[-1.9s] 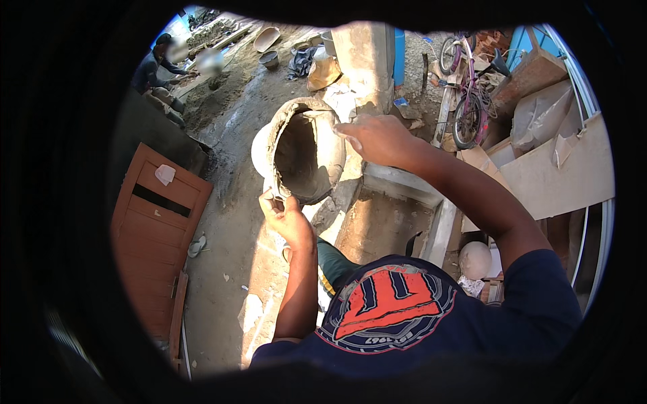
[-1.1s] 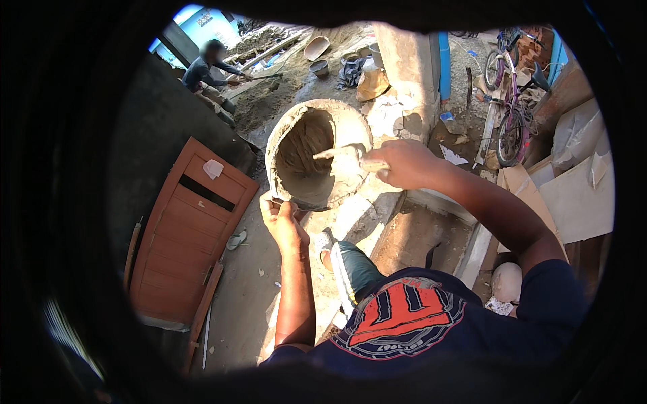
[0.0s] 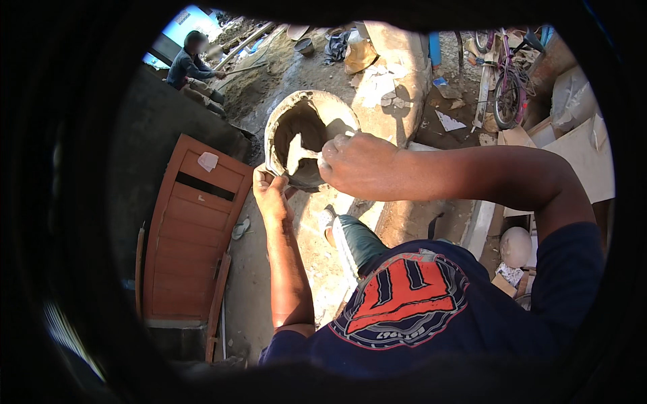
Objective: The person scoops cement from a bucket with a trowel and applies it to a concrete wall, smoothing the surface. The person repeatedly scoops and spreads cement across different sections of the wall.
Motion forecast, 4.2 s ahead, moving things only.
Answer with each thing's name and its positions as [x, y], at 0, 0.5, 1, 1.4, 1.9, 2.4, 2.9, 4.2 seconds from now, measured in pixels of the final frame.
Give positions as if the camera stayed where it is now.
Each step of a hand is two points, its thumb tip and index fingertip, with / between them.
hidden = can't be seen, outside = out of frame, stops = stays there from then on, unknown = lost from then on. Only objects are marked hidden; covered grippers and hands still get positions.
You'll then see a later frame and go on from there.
cement-coated bucket: [310, 138] [296, 136] [307, 142] [315, 140] [314, 146] [316, 132] [386, 144] [321, 129]
pointed metal trowel: [305, 154] [328, 179] [346, 161] [338, 135] [336, 128] [355, 132] [410, 184] [412, 159]
left hand: [284, 177]/[276, 163] [293, 184]/[282, 177] [300, 188]/[289, 182] [299, 190]/[289, 184] [300, 188]/[290, 177] [325, 180]/[316, 168] [371, 179]/[365, 166] [287, 173]/[286, 171]
right hand: [345, 174]/[343, 165] [360, 202]/[343, 183] [380, 165]/[364, 155] [371, 149]/[352, 136] [366, 149]/[348, 135] [374, 148]/[363, 135] [427, 181]/[417, 190] [436, 201]/[436, 177]

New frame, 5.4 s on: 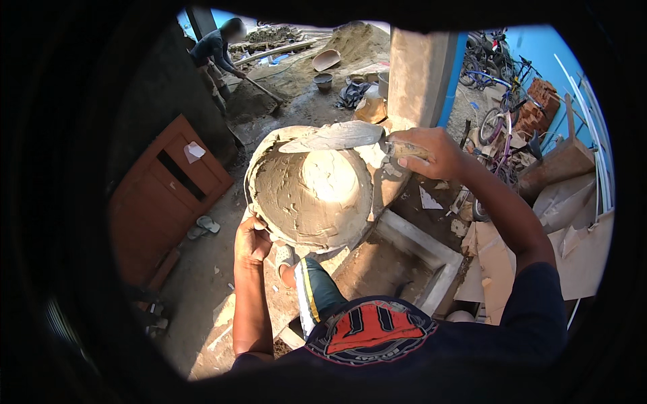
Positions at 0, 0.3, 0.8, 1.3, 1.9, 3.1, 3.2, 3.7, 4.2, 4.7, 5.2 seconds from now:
cement-coated bucket: [309, 189] [316, 181] [307, 182] [313, 172] [334, 169] [340, 215] [339, 216] [334, 212] [340, 214] [324, 215] [327, 216]
pointed metal trowel: [356, 139] [348, 157] [395, 223] [412, 220] [377, 199] [378, 262] [373, 261] [360, 248] [363, 241] [370, 235] [373, 234]
left hand: [263, 222]/[265, 201] [272, 214]/[269, 206] [269, 213]/[268, 208] [270, 208]/[270, 198] [288, 204]/[286, 187] [325, 213]/[322, 214] [324, 212]/[322, 215] [319, 204]/[319, 206] [325, 203]/[324, 207] [325, 236]/[327, 241] [323, 237]/[326, 240]
right hand: [404, 162]/[393, 136] [403, 192]/[402, 184] [425, 237]/[425, 244] [422, 241]/[429, 226] [401, 224]/[404, 203] [376, 276]/[380, 278] [371, 273]/[376, 274] [357, 260]/[364, 259] [359, 255]/[369, 253] [366, 246]/[372, 243] [374, 241]/[376, 243]

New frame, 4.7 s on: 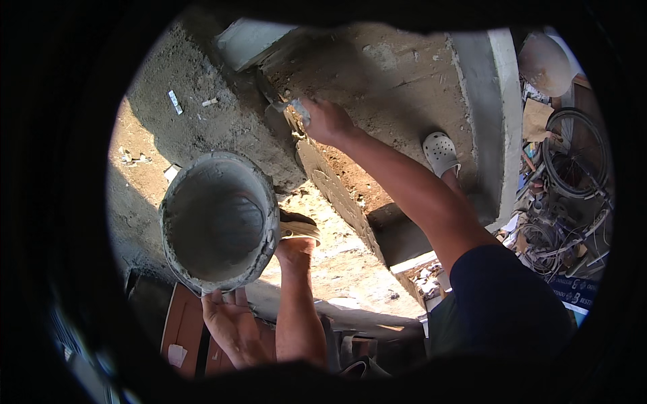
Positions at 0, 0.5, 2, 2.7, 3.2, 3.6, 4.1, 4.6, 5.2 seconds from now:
cement-coated bucket: [219, 222] [221, 204] [223, 189] [211, 200] [217, 204] [218, 204] [221, 204] [219, 206] [212, 212]
pointed metal trowel: [280, 100] [279, 84] [275, 113] [281, 99] [294, 156] [289, 126] [325, 172] [299, 158] [298, 118]
left hand: [267, 223]/[278, 216] [267, 220]/[276, 215] [208, 255]/[204, 244] [192, 265]/[189, 253] [203, 268]/[200, 256] [206, 269]/[202, 256] [211, 265]/[203, 259] [211, 270]/[204, 262] [269, 218]/[276, 213]
right hand: [306, 120]/[303, 100] [299, 91]/[302, 82] [314, 135]/[311, 111] [306, 117]/[308, 104] [337, 180]/[330, 152] [323, 140]/[317, 123] [351, 179]/[348, 176] [331, 176]/[327, 155] [320, 126]/[319, 112]

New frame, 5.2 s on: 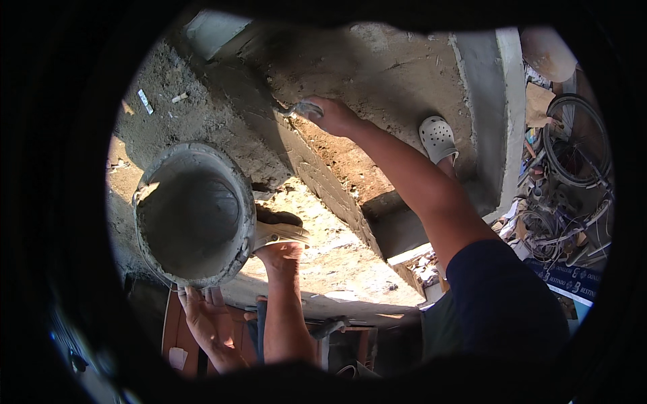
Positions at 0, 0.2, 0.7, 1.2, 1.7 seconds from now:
cement-coated bucket: [194, 215] [191, 216] [206, 202] [195, 213] [216, 220]
pointed metal trowel: [282, 107] [294, 126] [365, 191] [187, 195] [218, 206]
left hand: [255, 218]/[261, 212] [246, 218]/[254, 213] [202, 268]/[195, 260] [200, 267]/[198, 263] [221, 273]/[215, 267]
right hand: [306, 115]/[304, 99] [324, 143]/[320, 128] [399, 212]/[395, 190] [228, 169]/[208, 167] [246, 193]/[234, 182]

